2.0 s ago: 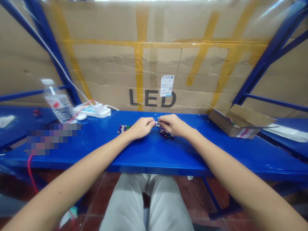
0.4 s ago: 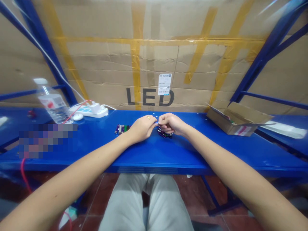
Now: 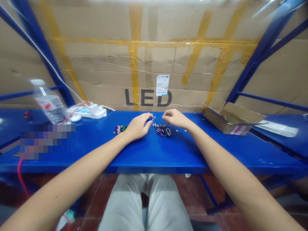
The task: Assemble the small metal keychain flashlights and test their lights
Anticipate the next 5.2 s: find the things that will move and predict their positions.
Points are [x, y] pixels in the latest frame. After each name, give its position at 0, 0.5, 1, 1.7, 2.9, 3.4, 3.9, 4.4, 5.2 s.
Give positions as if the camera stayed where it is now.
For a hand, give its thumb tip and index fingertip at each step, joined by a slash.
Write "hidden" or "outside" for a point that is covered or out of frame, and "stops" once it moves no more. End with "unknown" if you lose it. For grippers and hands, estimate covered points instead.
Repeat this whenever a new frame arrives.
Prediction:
left hand: [152, 121]/[154, 119] [151, 121]/[154, 119] [147, 119]/[149, 119] [147, 125]/[149, 126] [147, 119]/[147, 118] [150, 116]/[147, 117] [137, 103]/[147, 111] stops
right hand: [162, 118]/[164, 120] [163, 134]/[167, 133] [157, 125]/[155, 126] [153, 130]/[153, 133] [153, 123]/[154, 119] [153, 125]/[152, 125] [152, 125]/[150, 125] [151, 126]/[148, 124] [151, 126]/[148, 124]

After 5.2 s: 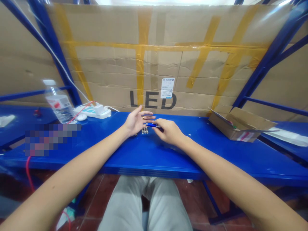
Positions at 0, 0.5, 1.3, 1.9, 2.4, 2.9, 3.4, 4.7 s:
blue metal keychain flashlight: [153, 125] [153, 126] [152, 126] [152, 125] [153, 125] [153, 125] [159, 118] [166, 120]
left hand: [142, 105]/[153, 114] [142, 105]/[153, 114] [142, 105]/[152, 113] [142, 104]/[152, 113] [141, 104]/[152, 113] [142, 104]/[152, 113] [147, 109]/[149, 114] [138, 113]/[140, 116]
right hand: [155, 128]/[151, 126] [154, 128]/[153, 128] [154, 129]/[152, 126] [154, 128]/[150, 124] [155, 127]/[150, 123] [155, 127]/[150, 123] [160, 121]/[158, 115] [165, 123]/[165, 119]

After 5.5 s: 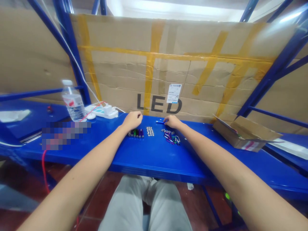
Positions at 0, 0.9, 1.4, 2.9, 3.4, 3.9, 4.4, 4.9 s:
blue metal keychain flashlight: [161, 121] [153, 121] stops
left hand: [141, 116]/[142, 120] [143, 139]/[145, 130] [162, 130]/[164, 119] [141, 124]/[147, 127] [141, 126]/[146, 131] [142, 128]/[146, 134] [141, 127]/[144, 131] [145, 126]/[147, 126]
right hand: [165, 124]/[163, 122] [180, 120]/[177, 120] [160, 126]/[161, 130] [162, 130]/[163, 128] stops

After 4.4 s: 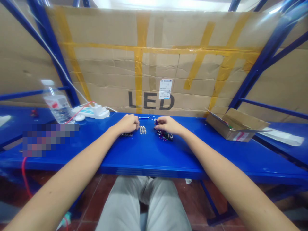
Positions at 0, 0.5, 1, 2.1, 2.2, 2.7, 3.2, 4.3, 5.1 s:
left hand: [133, 125]/[137, 130] [138, 124]/[140, 124] [136, 124]/[138, 125] [134, 126]/[136, 127] [134, 126]/[136, 127] [136, 125]/[136, 126] [152, 125]/[154, 124] [153, 124]/[155, 124] [144, 118]/[147, 118]

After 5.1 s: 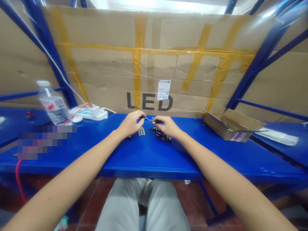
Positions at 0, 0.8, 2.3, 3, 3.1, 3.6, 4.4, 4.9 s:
purple metal keychain flashlight: [154, 122] [149, 132] [151, 129] [149, 131] [149, 131] [150, 129] [148, 122] [144, 117]
left hand: [143, 119]/[146, 119] [134, 125]/[136, 126] [135, 119]/[138, 119] [130, 127]/[132, 128] [131, 127]/[132, 128] [150, 127]/[151, 127] [149, 120]/[148, 119] [145, 115]/[146, 114]
right hand: [155, 125]/[152, 123] [151, 136]/[147, 134] [151, 131]/[150, 129] [151, 134]/[150, 132] [150, 134]/[150, 133] [150, 134]/[149, 132] [155, 120]/[153, 122] [157, 125]/[155, 125]

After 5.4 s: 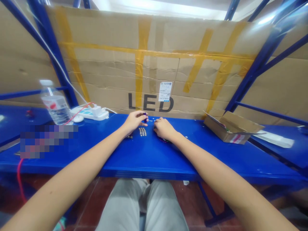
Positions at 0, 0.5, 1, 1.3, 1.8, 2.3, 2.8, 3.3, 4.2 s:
purple metal keychain flashlight: [145, 118] [149, 120] [150, 122] [150, 123] [150, 125] [151, 125] stops
small silver flashlight end cap: hidden [155, 119] [154, 122] [154, 123] [154, 125] [155, 125] stops
left hand: [147, 116]/[148, 114] [151, 123]/[153, 121] [153, 124]/[153, 124] [151, 120]/[150, 128] [153, 125]/[152, 127] [153, 126]/[154, 128] [154, 129]/[155, 131] [154, 127]/[155, 129] [152, 127]/[156, 125]
right hand: [155, 128]/[156, 129] [157, 120]/[155, 119] [156, 122]/[153, 123] [156, 123]/[153, 124] [156, 125]/[154, 126] [157, 125]/[157, 129] [156, 129]/[161, 130] [155, 127]/[160, 129] [155, 126]/[160, 127]

